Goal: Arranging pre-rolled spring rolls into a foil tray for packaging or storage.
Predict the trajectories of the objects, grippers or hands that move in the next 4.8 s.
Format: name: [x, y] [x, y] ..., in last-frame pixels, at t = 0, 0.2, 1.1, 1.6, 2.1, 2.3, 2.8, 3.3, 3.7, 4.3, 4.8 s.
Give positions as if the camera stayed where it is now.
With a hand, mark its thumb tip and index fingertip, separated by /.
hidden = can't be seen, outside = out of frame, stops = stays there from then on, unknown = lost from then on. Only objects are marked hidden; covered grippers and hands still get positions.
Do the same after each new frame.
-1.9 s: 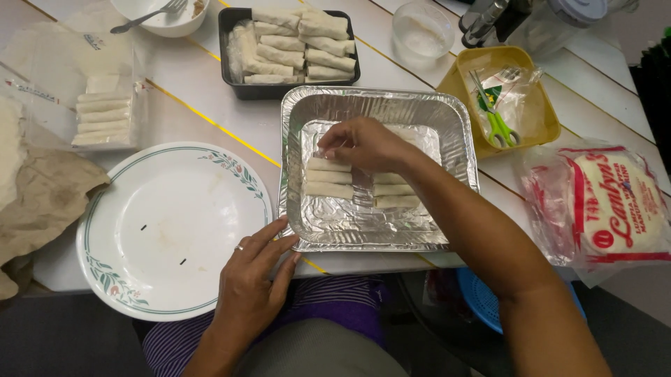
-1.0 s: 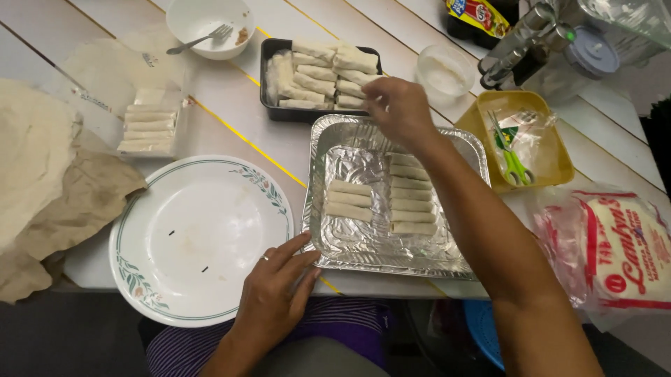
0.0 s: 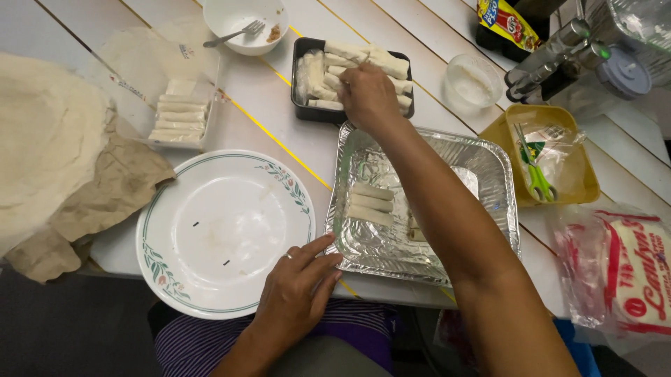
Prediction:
pale spring roll: [335, 83] [335, 83] [351, 74] [380, 165] [373, 177] stops
right hand: [341, 88]/[348, 94] [339, 90]/[344, 91] [351, 86]/[353, 71] [387, 172]/[382, 167] [375, 180]/[373, 173] [376, 175]/[371, 172] [378, 173]/[370, 171] [390, 162]/[382, 159] [400, 158]/[391, 154] [426, 154]/[416, 148] [430, 160]/[421, 150]

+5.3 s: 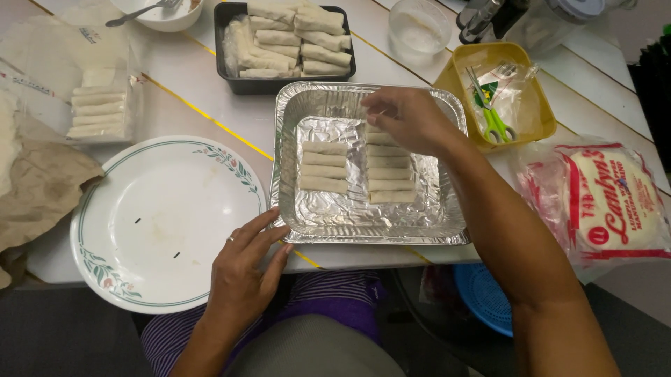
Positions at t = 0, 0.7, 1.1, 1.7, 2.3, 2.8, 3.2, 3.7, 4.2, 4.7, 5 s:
pale spring roll: [324, 184] [324, 184] [324, 184] [324, 184] [324, 184] [324, 184] [318, 183] [320, 187] [381, 118] [408, 150] [395, 202]
right hand: [370, 120]/[363, 105] [380, 137]/[370, 113] [382, 141]/[373, 117] [375, 149]/[365, 127] [356, 155]/[345, 139] [333, 194]/[327, 169] [330, 189]/[328, 181] [331, 194]/[326, 182] [388, 122]/[385, 119] [401, 154]/[396, 148] [407, 207]/[402, 200]

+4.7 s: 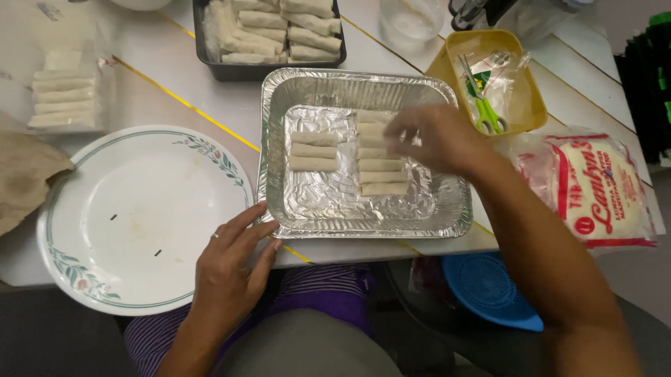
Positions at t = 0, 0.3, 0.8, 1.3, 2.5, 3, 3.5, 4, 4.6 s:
pale spring roll: [399, 141] [386, 195] [381, 201] stops
right hand: [393, 145]/[387, 139] [398, 200]/[393, 193] [394, 211]/[394, 200] [435, 183]/[432, 157] [343, 96]/[341, 81] [298, 56]/[290, 37] [259, 32]/[258, 31] [185, 59]/[175, 40] [314, 13]/outside

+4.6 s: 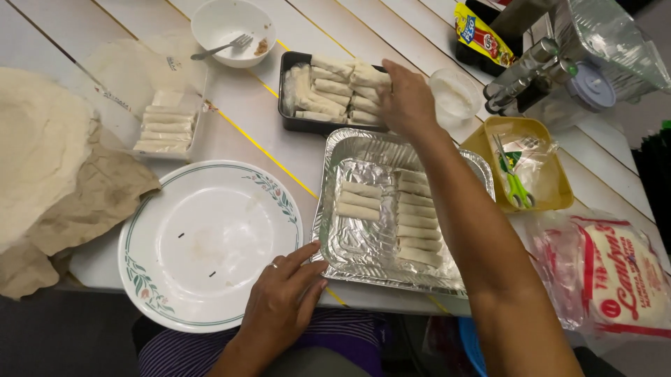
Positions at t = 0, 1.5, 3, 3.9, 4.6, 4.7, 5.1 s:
pale spring roll: [371, 78] [421, 163] [420, 168] stops
right hand: [379, 89]/[384, 61] [427, 168]/[424, 154] [465, 160]/[460, 148] [419, 169]/[398, 154] [405, 169]/[399, 161] [406, 171]/[399, 162] [450, 153]/[429, 130]

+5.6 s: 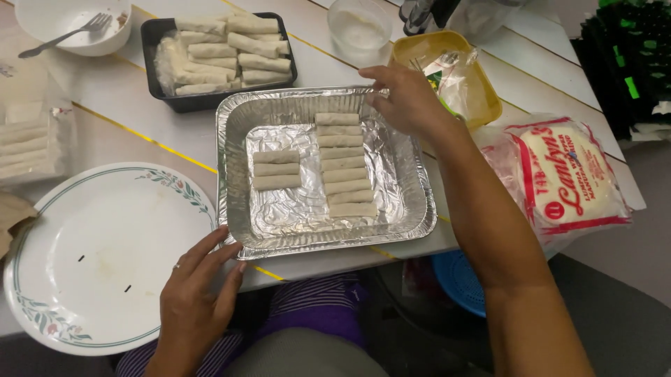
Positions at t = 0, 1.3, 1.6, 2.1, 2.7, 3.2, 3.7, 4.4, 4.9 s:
pale spring roll: [253, 45] [253, 45] [253, 45] [253, 45] [253, 45] [253, 45] [247, 44] [249, 46] [258, 125]
right hand: [368, 97]/[361, 73] [373, 119]/[361, 103] [372, 122]/[358, 107] [375, 106]/[364, 89] [330, 96]/[328, 72] [287, 54]/[283, 31] [258, 51]/[261, 55] [259, 55]/[249, 38] [267, 128]/[262, 118]

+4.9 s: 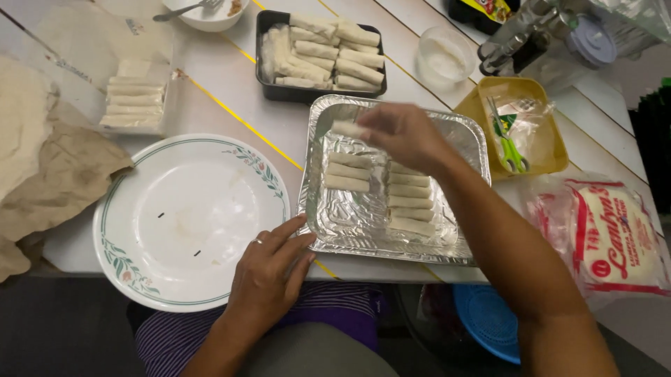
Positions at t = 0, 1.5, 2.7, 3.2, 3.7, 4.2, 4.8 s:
pale spring roll: [352, 130] [348, 147] [380, 119] [416, 130] [412, 146] stops
right hand: [364, 135]/[358, 125] [359, 152]/[353, 138] [391, 123]/[382, 115] [429, 128]/[420, 121] [423, 146]/[418, 150] [452, 139]/[445, 126] [435, 159]/[435, 132]

